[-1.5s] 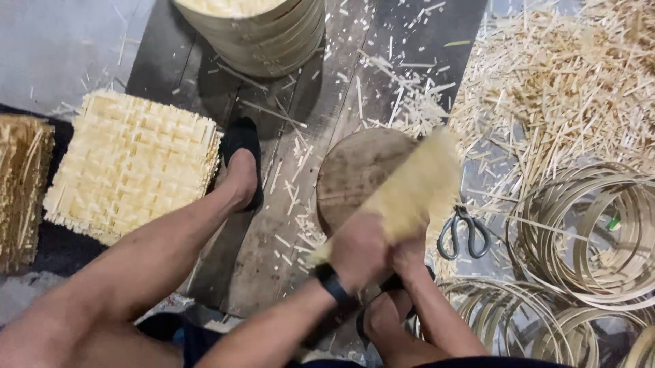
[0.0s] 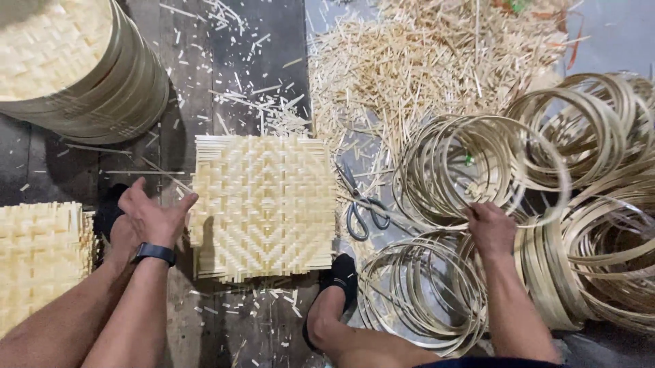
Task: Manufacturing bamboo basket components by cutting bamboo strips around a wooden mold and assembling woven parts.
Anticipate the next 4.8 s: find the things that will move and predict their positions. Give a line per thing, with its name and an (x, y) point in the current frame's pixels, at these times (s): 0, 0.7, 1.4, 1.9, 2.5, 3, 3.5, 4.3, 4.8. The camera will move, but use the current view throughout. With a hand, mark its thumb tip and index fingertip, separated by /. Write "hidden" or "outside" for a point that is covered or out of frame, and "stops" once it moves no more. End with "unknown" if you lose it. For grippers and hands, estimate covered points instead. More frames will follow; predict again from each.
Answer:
square woven bamboo mat: (264, 206) (264, 206) (264, 206) (264, 206) (264, 206) (264, 206) (264, 206) (264, 206) (273, 181)
thin bamboo hoop: (501, 172) (331, 270) (309, 266) (292, 201) (286, 198) (271, 199) (270, 193) (277, 200) (279, 193)
left hand: (193, 199)/(141, 181) (278, 195)/(293, 190) (238, 189)/(275, 225) (199, 165)/(208, 181) (191, 167)/(196, 185) (200, 195)/(196, 185) (205, 198)/(205, 187) (218, 202)/(213, 198) (271, 140)/(272, 139)
right hand: (464, 211)/(471, 208) (287, 213)/(285, 159) (313, 194)/(319, 184) (376, 160)/(363, 161) (373, 161)/(376, 187) (329, 193)/(333, 180) (328, 190)/(332, 184) (329, 194)/(332, 189) (250, 252)/(248, 217)

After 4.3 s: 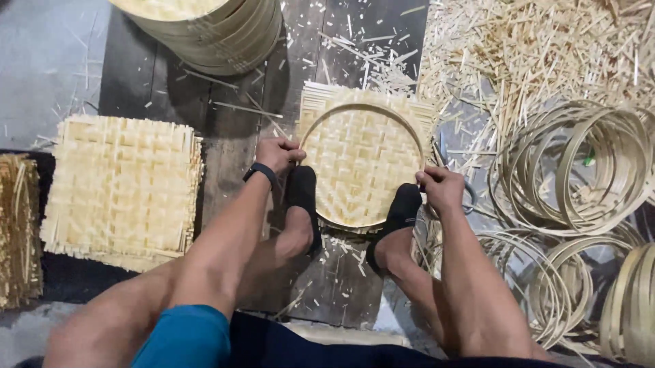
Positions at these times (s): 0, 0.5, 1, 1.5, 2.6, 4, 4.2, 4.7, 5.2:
square woven bamboo mat: (363, 158) (371, 149) (365, 162) (364, 172) (352, 168) (352, 179) (352, 179) (356, 179) (361, 175)
thin bamboo hoop: (361, 166) (371, 160) (365, 165) (362, 176) (349, 171) hidden hidden hidden hidden
metal scissors: (455, 186) (455, 186) (455, 186) (455, 186) (455, 186) (455, 186) (440, 179) (442, 190) (453, 183)
left hand: (304, 153)/(299, 147) (377, 102)/(376, 100) (371, 101)/(367, 105) (352, 102)/(344, 100) (279, 138)/(289, 139) (232, 51)/(232, 49) (333, 122)/(291, 102) (396, 179)/(352, 146) (393, 207)/(377, 157)
right hand: (420, 174)/(422, 169) (326, 211)/(334, 177) (389, 107)/(388, 109) (414, 132)/(410, 145) (427, 172)/(411, 170) (442, 211)/(454, 207) (437, 204)/(459, 196) (425, 216)/(447, 206) (430, 211)/(445, 195)

